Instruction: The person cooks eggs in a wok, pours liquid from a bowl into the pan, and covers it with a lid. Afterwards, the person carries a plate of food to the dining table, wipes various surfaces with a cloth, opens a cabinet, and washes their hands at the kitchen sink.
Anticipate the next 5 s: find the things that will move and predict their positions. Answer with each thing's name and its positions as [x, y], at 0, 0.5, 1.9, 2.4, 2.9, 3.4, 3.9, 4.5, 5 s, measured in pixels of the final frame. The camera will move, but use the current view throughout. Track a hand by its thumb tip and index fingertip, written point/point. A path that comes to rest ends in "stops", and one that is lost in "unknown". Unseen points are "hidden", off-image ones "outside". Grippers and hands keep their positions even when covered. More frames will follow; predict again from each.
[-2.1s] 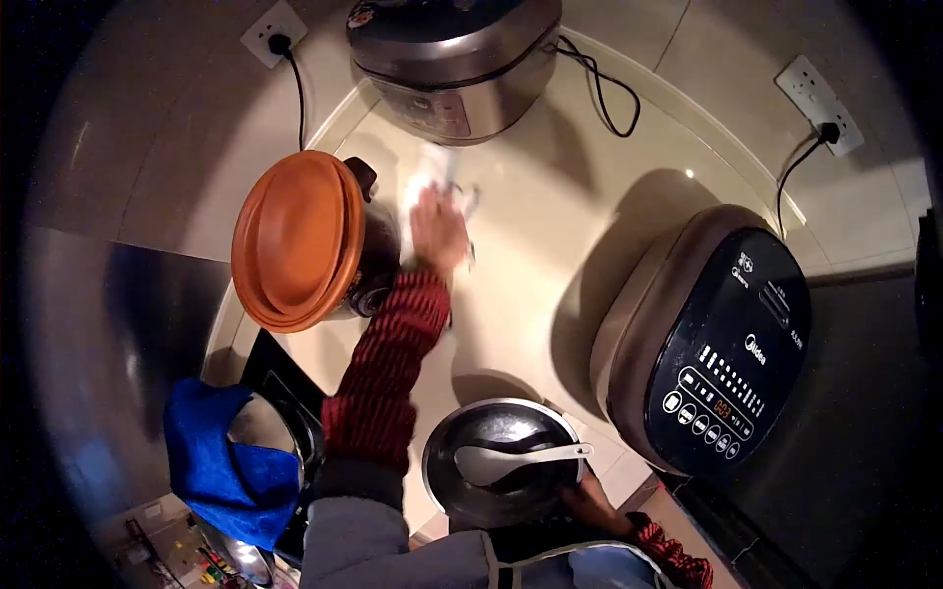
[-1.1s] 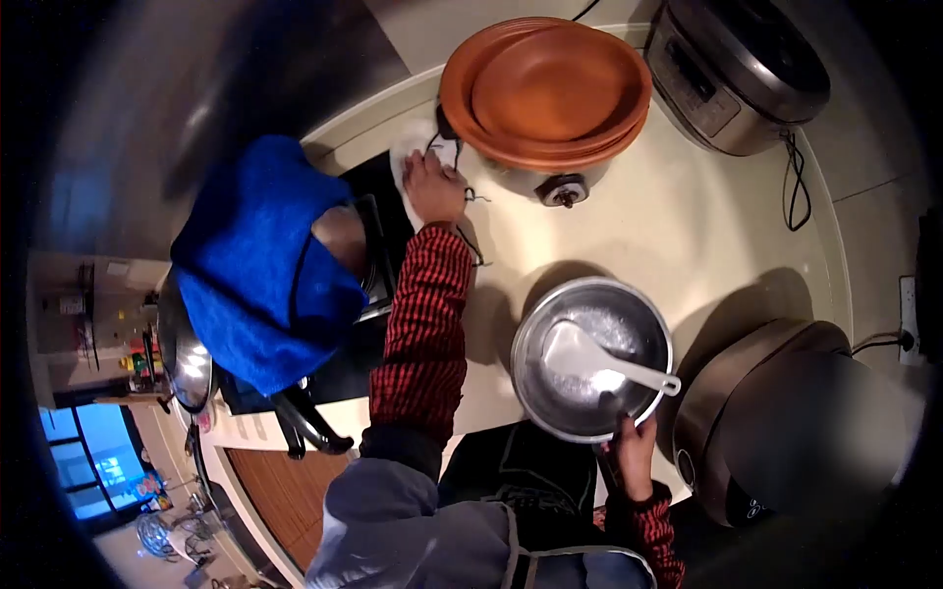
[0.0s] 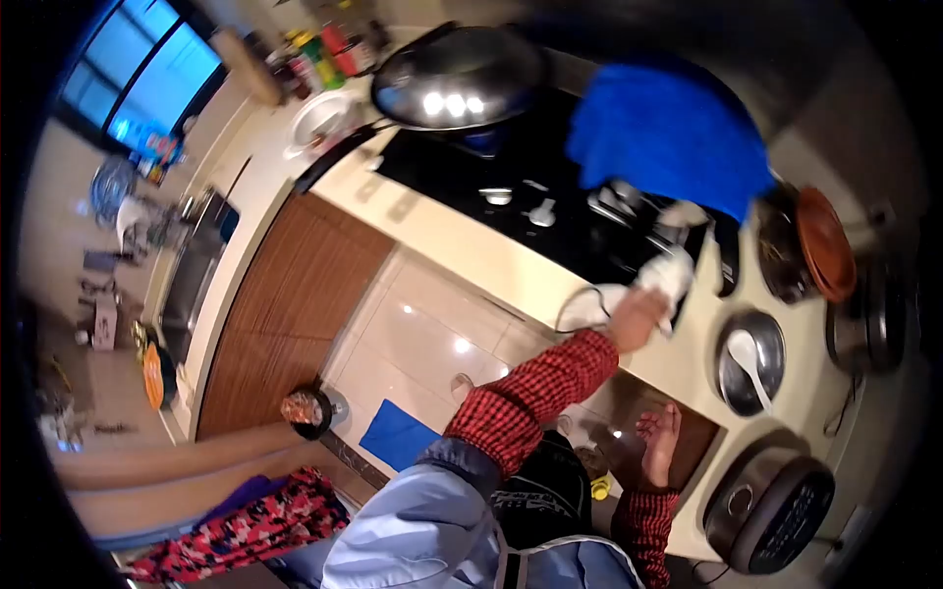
white cloth with dark trim: [660, 283] [355, 202] [269, 148] [228, 151] [250, 197] [255, 168] [260, 203] [173, 260] [180, 283]
pair of dark brown chopsticks: hidden [212, 186] [224, 176] [172, 173] [172, 165] [166, 174] [250, 179] [239, 186] [239, 186]
thin chrome gooseneck tap: hidden [186, 165] [186, 165] [186, 165] [188, 177] [176, 173] stops
left hand: [650, 319]/[664, 306] [353, 222]/[356, 212] [241, 186]/[242, 186] [181, 185]/[180, 183] [182, 171]/[178, 172] [171, 182]/[168, 174] [254, 181]/[253, 168] [164, 262]/[177, 259] [172, 281]/[176, 281]
right hand: [672, 405]/[664, 401] [472, 342]/[478, 340] [267, 147]/[269, 137] [221, 182]/[214, 184] [240, 226]/[233, 219] [252, 182]/[245, 181] [246, 227]/[244, 220] [173, 257]/[176, 254] [201, 197]/[208, 194]

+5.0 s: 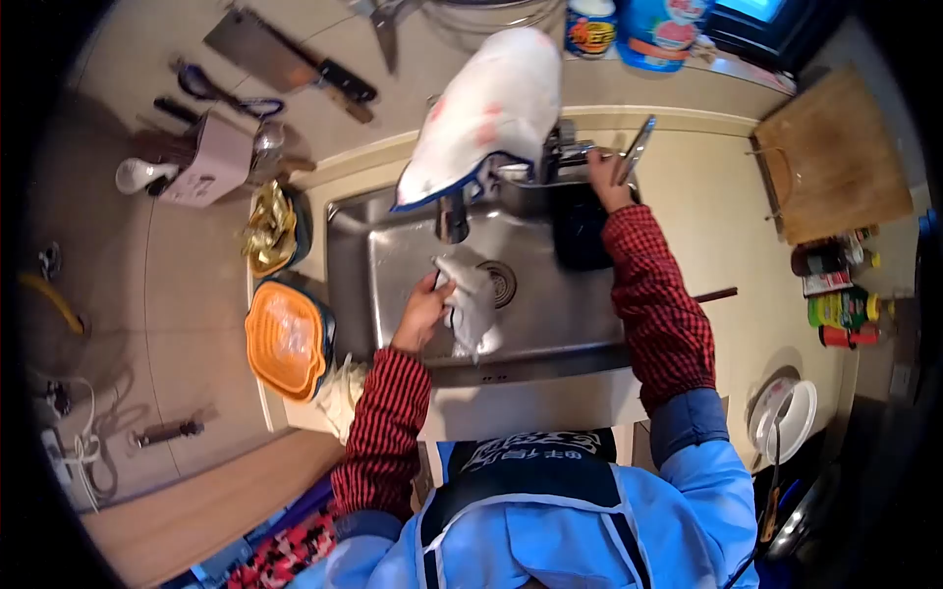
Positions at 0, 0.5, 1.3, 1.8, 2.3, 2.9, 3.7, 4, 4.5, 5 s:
white cloth with dark trim: [470, 305] [486, 266] [443, 280] [458, 272] [454, 276] [447, 284] [448, 281] [457, 286] [442, 282] [466, 266]
left hand: [454, 280]/[456, 275] [473, 238]/[471, 243] [389, 255]/[401, 249] [445, 259]/[456, 270] [436, 268]/[448, 265] [394, 275]/[410, 288] [442, 261]/[457, 258] [439, 272]/[439, 268] [431, 304]/[419, 277] [465, 256]/[466, 245]
right hand: [593, 149]/[602, 154] [598, 146]/[600, 154] [428, 255]/[433, 250] [430, 256]/[443, 263] [428, 275]/[438, 266] [447, 298]/[445, 276] [428, 279]/[436, 268] [482, 284]/[486, 266] [444, 284]/[443, 272] [492, 259]/[501, 233]

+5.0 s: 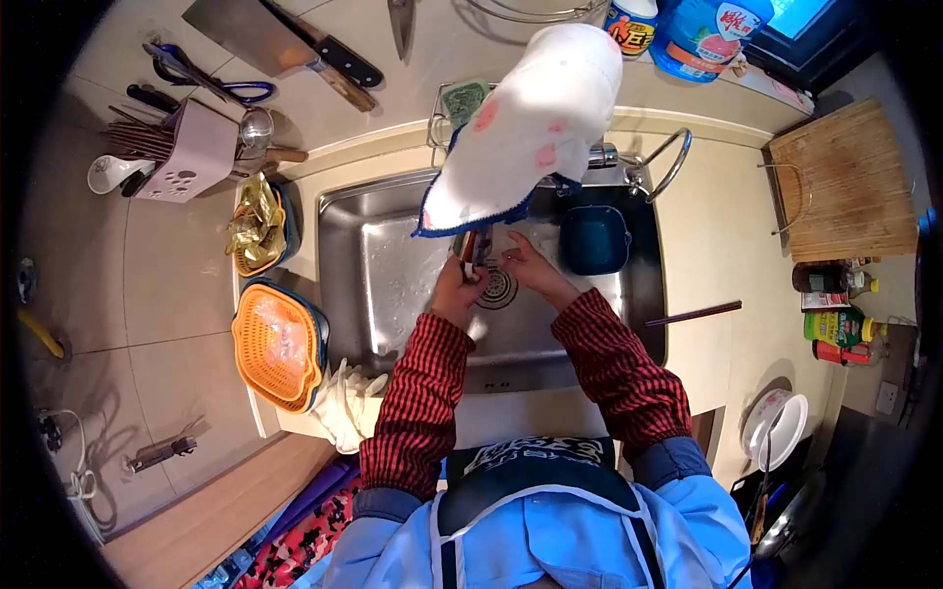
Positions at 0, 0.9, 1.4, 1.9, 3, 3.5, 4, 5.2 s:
white cloth with dark trim: [470, 268] [465, 320] [501, 341] [496, 383] [515, 423] stops
left hand: [471, 258]/[472, 247] [481, 331]/[478, 324] [495, 337]/[495, 327] [494, 407]/[488, 376] [523, 408]/[527, 392] [481, 363]/[475, 304] [377, 342]/[394, 299] [494, 346]/[495, 327]
right hand: [500, 264]/[509, 235] [475, 308]/[460, 303] [500, 356]/[496, 350] [534, 346]/[527, 342] unknown

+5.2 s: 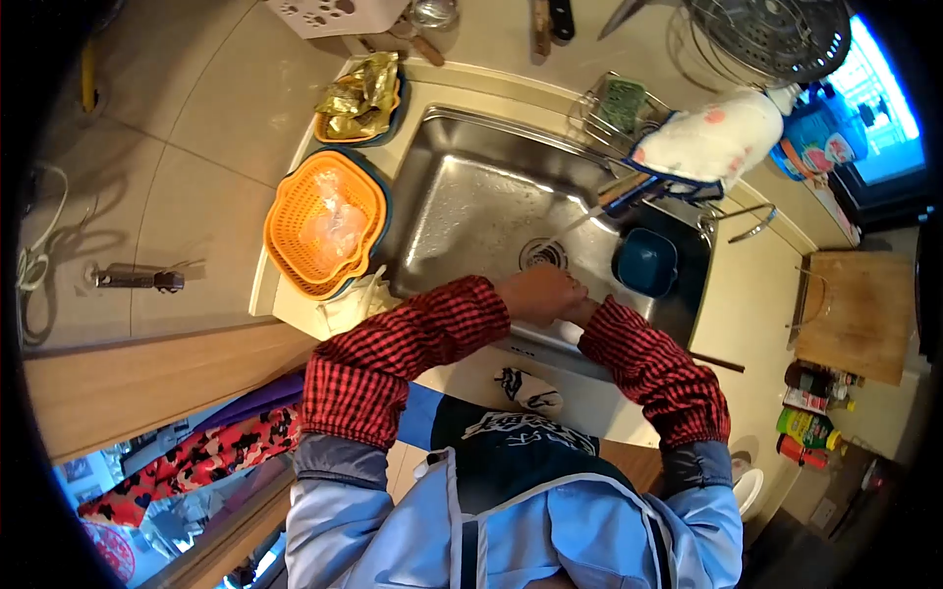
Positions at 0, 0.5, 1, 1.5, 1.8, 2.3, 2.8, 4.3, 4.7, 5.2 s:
left hand: [560, 307]/[569, 290] [552, 214]/[568, 226] [585, 214]/[585, 212] [557, 216]/[559, 202] [568, 219]/[575, 204] [570, 257]/[560, 249] [554, 199]/[565, 213] [568, 257]/[575, 239] [579, 229]/[577, 232] [536, 211]/[551, 215]
right hand: [529, 279]/[518, 287] [524, 224]/[522, 234] [586, 204]/[568, 208] [557, 214]/[543, 214] [541, 216]/[533, 209] [537, 256]/[532, 251] [552, 211]/[550, 218] [542, 227]/[536, 232] [525, 246]/[525, 254] [540, 192]/[536, 207]

